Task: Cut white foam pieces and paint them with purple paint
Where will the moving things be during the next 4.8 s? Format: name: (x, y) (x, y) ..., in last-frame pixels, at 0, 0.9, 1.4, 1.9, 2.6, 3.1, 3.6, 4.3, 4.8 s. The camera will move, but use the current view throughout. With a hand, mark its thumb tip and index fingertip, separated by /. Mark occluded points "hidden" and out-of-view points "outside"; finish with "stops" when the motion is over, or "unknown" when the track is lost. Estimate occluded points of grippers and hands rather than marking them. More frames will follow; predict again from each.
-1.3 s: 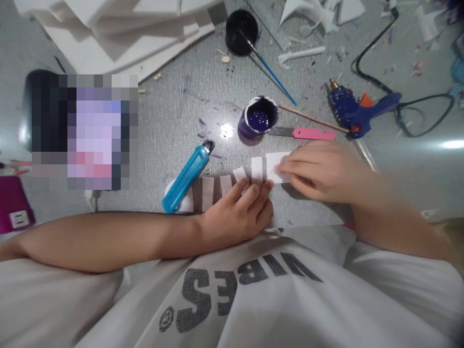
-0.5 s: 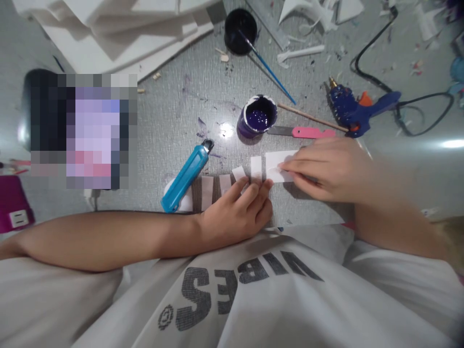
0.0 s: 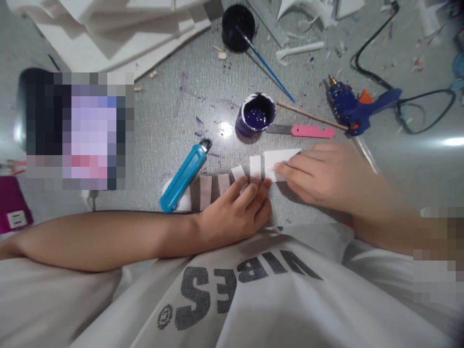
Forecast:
right hand: (285, 170)/(280, 174) (282, 167)/(282, 174) (282, 169)/(283, 177) (283, 172)/(280, 178) (282, 174)/(279, 177) (275, 177)/(272, 173) (275, 178)/(270, 173) (279, 174)/(274, 175) (282, 168)/(284, 174)

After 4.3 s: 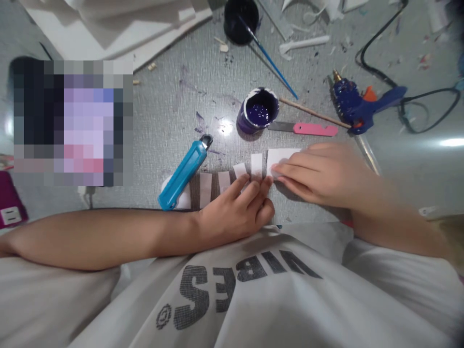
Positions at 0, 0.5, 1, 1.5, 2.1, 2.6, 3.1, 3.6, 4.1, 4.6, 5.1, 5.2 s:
right hand: (280, 172)/(275, 173) (283, 166)/(285, 172) (285, 166)/(282, 172) (280, 169)/(280, 173) (280, 168)/(281, 173) (282, 167)/(286, 174) (287, 165)/(277, 170) (277, 174)/(274, 177) (278, 174)/(276, 177) (282, 169)/(281, 175) (280, 164)/(279, 170) (279, 165)/(279, 171)

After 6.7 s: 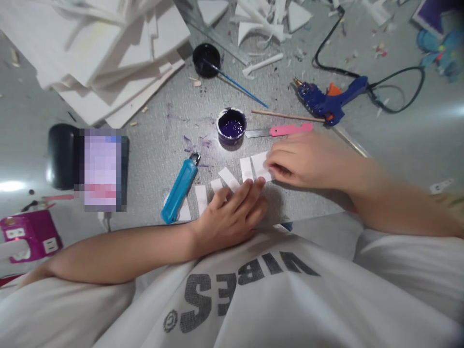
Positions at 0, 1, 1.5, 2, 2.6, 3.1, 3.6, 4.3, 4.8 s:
left hand: (255, 217)/(259, 200) (262, 225)/(256, 191) (263, 222)/(254, 197) (262, 227)/(256, 192) (258, 227)/(262, 192) (258, 228)/(263, 185) stops
right hand: (268, 163)/(270, 169) (268, 163)/(267, 168) (269, 162)/(267, 166) (273, 164)/(274, 172) (270, 166)/(273, 173) (267, 164)/(268, 173) (266, 172)/(271, 180) (267, 169)/(270, 180) (264, 174)/(270, 181)

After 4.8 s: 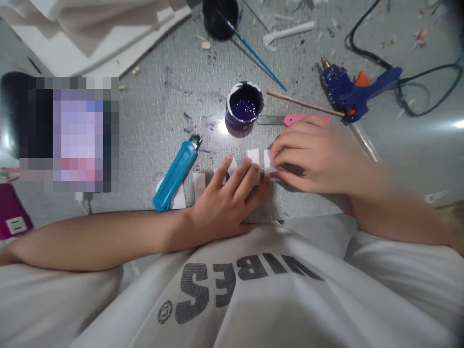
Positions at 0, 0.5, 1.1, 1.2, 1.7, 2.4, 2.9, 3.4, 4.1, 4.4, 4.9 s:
right hand: (270, 167)/(275, 175) (269, 166)/(279, 168) (263, 163)/(273, 149) (262, 163)/(271, 149) (269, 165)/(284, 168) (278, 164)/(294, 173) (281, 169)/(283, 179) (276, 172)/(275, 180) (270, 167)/(282, 167) (270, 168)/(274, 156) (267, 164)/(271, 156)

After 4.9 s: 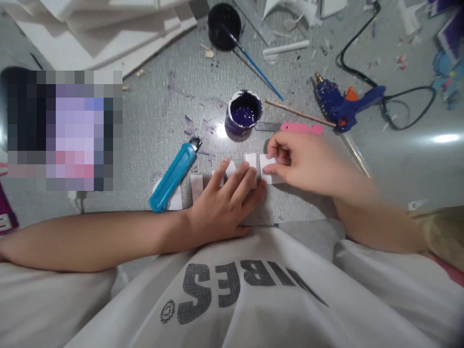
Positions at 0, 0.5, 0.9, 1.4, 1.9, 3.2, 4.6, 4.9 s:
left hand: (247, 222)/(263, 182) (248, 221)/(263, 182) (247, 222)/(263, 183) (248, 222)/(263, 183) (245, 219)/(261, 183) (246, 224)/(256, 187) (244, 213)/(257, 177) (243, 212)/(256, 178)
right hand: (263, 169)/(268, 161) (263, 171)/(270, 162) (262, 169)/(271, 159) (268, 170)/(278, 163) (265, 167)/(282, 160) (283, 160)/(278, 164) (270, 175)/(259, 161) (259, 190)/(254, 170)

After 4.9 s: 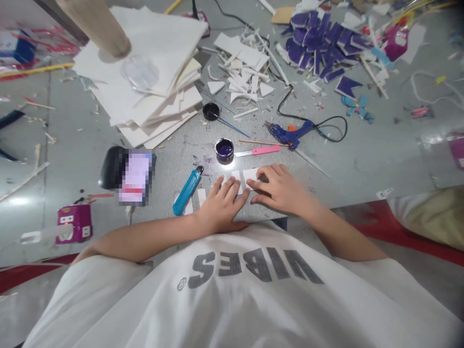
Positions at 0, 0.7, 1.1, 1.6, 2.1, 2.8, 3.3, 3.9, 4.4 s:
row of joined white foam pieces: (226, 183) (226, 183) (226, 183) (226, 183) (226, 183) (234, 195) (225, 179) (234, 190) (233, 190)
blue utility knife: (188, 190) (188, 190) (188, 190) (188, 190) (191, 185) (175, 178) stops
left hand: (243, 220)/(248, 191) (244, 222)/(248, 192) (244, 223)/(249, 192) (239, 211)/(239, 186) (191, 192)/(189, 179) (197, 207)/(198, 187) (180, 183)/(188, 181) (213, 208)/(208, 195) (229, 203)/(225, 182)
right hand: (249, 198)/(245, 184) (249, 194)/(250, 184) (250, 188)/(251, 176) (256, 195)/(253, 171) (258, 196)/(256, 175) (264, 196)/(259, 175) (269, 173)/(263, 173) (270, 189)/(261, 183) (241, 190)/(227, 181)

